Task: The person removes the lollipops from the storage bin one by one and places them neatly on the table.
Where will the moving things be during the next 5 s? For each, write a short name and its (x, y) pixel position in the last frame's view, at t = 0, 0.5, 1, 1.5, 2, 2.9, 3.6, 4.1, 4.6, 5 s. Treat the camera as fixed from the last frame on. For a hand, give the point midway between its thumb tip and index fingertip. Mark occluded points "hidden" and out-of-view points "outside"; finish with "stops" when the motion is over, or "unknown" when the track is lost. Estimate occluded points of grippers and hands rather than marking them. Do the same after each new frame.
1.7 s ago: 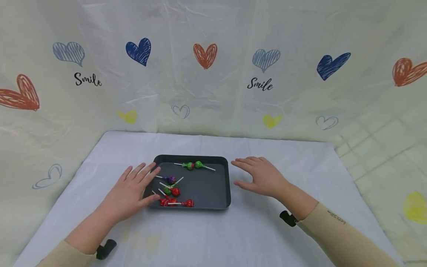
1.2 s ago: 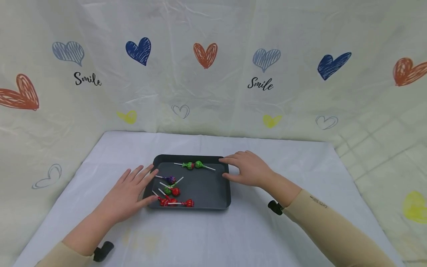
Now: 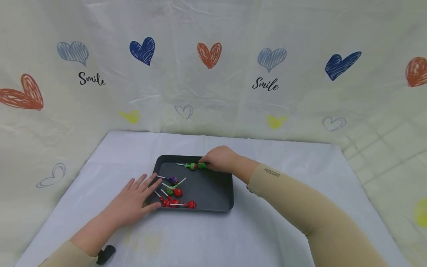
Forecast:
green lollipop: (203, 166) (202, 166) (203, 171) (204, 175) (207, 177) (214, 170) (244, 170) (245, 176) (243, 182) (243, 182)
right hand: (209, 166) (208, 164) (210, 171) (209, 176) (212, 178) (219, 170) (249, 171) (251, 177) (249, 183) (248, 182)

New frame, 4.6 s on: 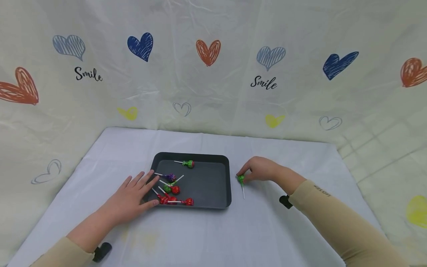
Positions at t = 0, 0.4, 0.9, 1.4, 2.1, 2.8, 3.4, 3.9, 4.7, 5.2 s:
green lollipop: (189, 163) (189, 163) (189, 163) (189, 163) (189, 163) (188, 163) (189, 164) (196, 171) (207, 179) (207, 179)
right hand: (247, 181) (246, 180) (244, 173) (229, 166) (206, 162) (196, 163) (195, 166) (203, 173) (212, 178) (212, 175)

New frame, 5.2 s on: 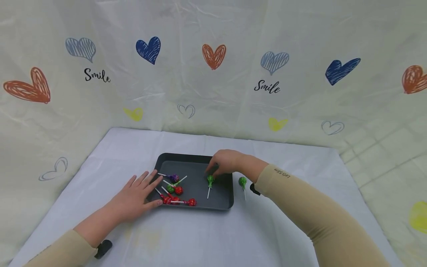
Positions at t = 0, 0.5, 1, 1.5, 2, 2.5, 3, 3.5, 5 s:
green lollipop: (210, 180) (210, 179) (211, 178) (215, 172) (234, 170) (256, 174) (254, 180) (251, 181) (251, 183)
right hand: (215, 177) (215, 180) (215, 179) (219, 172) (239, 171) (261, 174) (259, 181) (256, 182) (225, 171)

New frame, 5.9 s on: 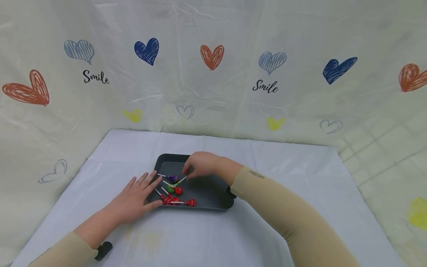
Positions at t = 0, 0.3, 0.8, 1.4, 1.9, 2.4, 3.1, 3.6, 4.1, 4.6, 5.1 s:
green lollipop: (171, 190) (171, 189) (178, 185) (197, 180) (205, 179) (205, 179) (204, 179) (204, 180) (205, 182) (206, 182) (207, 178)
right hand: (190, 179) (188, 182) (195, 178) (214, 172) (219, 171) (216, 170) (208, 180) (208, 182) (208, 184) (209, 185) (210, 179)

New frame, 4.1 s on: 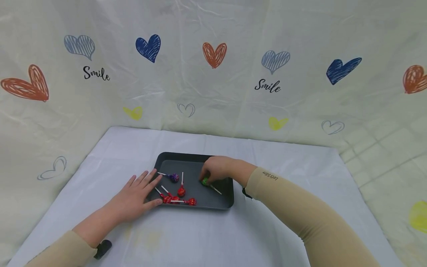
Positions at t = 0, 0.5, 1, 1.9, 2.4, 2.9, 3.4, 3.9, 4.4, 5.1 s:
green lollipop: (206, 182) (206, 182) (208, 177) (254, 172) (262, 179) (260, 182) (259, 182) (259, 183) (259, 183) hidden
right hand: (209, 184) (209, 184) (211, 178) (258, 173) (266, 179) (265, 182) (264, 182) (265, 177) (247, 173) (203, 171)

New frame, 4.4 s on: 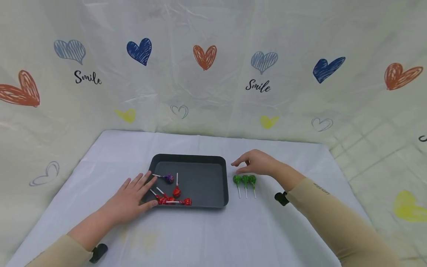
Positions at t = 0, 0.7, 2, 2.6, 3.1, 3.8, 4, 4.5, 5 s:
red lollipop: (177, 192) (177, 192) (178, 191) (192, 184) (200, 183) stops
right hand: (240, 171) (197, 171) (189, 182) (207, 178) (213, 177) (207, 179) (205, 182) (203, 186) (204, 188)

